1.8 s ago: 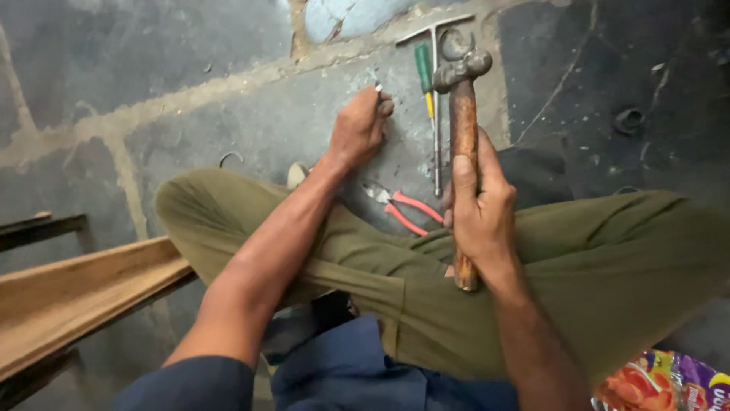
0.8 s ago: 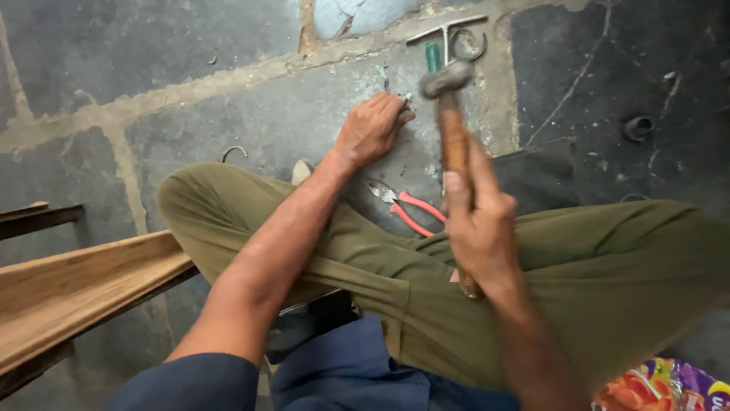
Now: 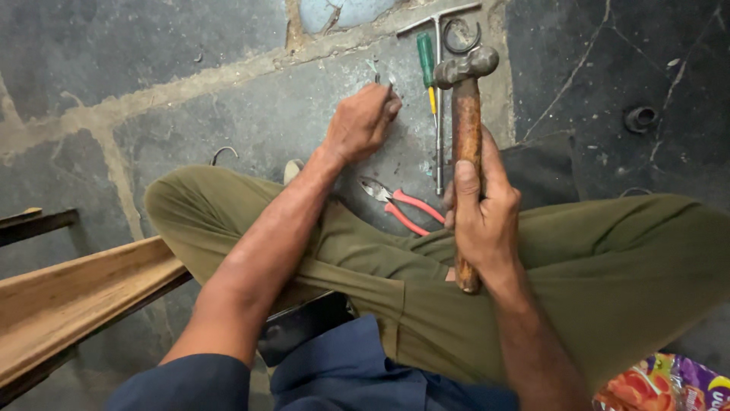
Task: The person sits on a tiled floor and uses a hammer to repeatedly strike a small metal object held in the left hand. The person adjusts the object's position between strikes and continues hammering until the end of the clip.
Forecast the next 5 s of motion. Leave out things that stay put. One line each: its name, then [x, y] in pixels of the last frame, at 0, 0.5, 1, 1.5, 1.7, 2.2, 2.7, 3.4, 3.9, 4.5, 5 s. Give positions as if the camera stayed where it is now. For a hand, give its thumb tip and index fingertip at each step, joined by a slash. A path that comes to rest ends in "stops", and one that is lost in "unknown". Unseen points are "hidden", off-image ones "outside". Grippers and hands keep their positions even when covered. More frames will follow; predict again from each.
ball-peen hammer with wooden handle: [467, 138] [456, 146] [534, 169] [454, 142] [444, 144] [463, 138] [458, 139] [474, 136] [469, 137] [465, 137] [429, 153]
small dark metal punch: [389, 92] [401, 108] [405, 106] [402, 102] [395, 96] [380, 83] [394, 94] [381, 75] [386, 84] [384, 86] [390, 95]
left hand: [396, 106]/[391, 102] [399, 121]/[397, 110] [407, 118]/[393, 113] [402, 117]/[394, 110] [399, 114]/[391, 107] [388, 97]/[380, 95] [397, 106]/[389, 100] [392, 91]/[393, 90] [400, 100]/[390, 96] [395, 100]/[385, 102] [399, 113]/[390, 106]
right hand: [462, 161]/[473, 121] [453, 175]/[467, 133] [484, 199]/[508, 146] [456, 174]/[475, 131] [443, 165]/[460, 125] [459, 154]/[463, 121] [452, 165]/[473, 121] [470, 154]/[479, 115] [464, 154]/[473, 116] [460, 157]/[473, 121] [429, 172]/[444, 128]

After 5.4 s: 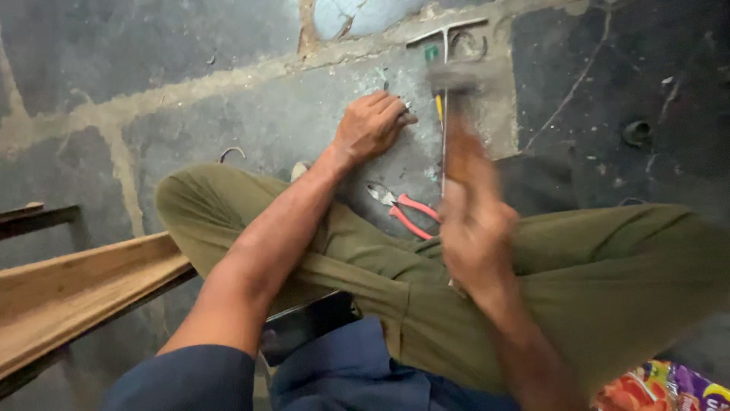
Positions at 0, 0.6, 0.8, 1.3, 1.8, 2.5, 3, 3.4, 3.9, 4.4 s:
ball-peen hammer with wooden handle: [460, 148] [413, 163] [464, 140] [471, 142] [430, 156] [466, 147] [462, 144] [447, 146] [457, 142] [489, 142]
small dark metal punch: [403, 111] [389, 91] [385, 85] [372, 90] [387, 105] [394, 94] [384, 103] [396, 106] stops
left hand: [409, 118]/[397, 116] [397, 115]/[397, 104] [395, 101]/[384, 103] [383, 100]/[383, 105] [391, 114]/[382, 113] [398, 106]/[393, 105] [397, 111]/[383, 113] [405, 113]/[393, 111] stops
right hand: [458, 182]/[479, 137] [417, 177]/[432, 138] [457, 164]/[475, 126] [467, 160]/[481, 125] [430, 176]/[446, 138] [457, 175]/[456, 144] [451, 175]/[481, 130] [436, 179]/[475, 121] [445, 184]/[488, 127] [458, 192]/[500, 140]

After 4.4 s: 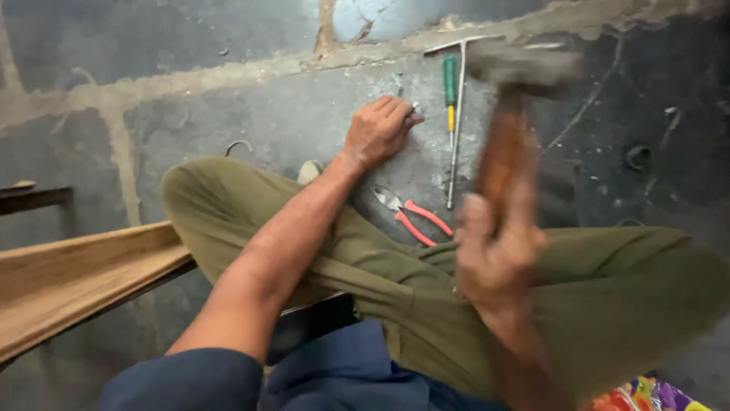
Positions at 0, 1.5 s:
ball-peen hammer with wooden handle: [504, 158] [433, 159]
left hand: [418, 120]/[406, 118] [401, 127]/[399, 118]
right hand: [470, 204]/[515, 156] [430, 187]/[457, 137]

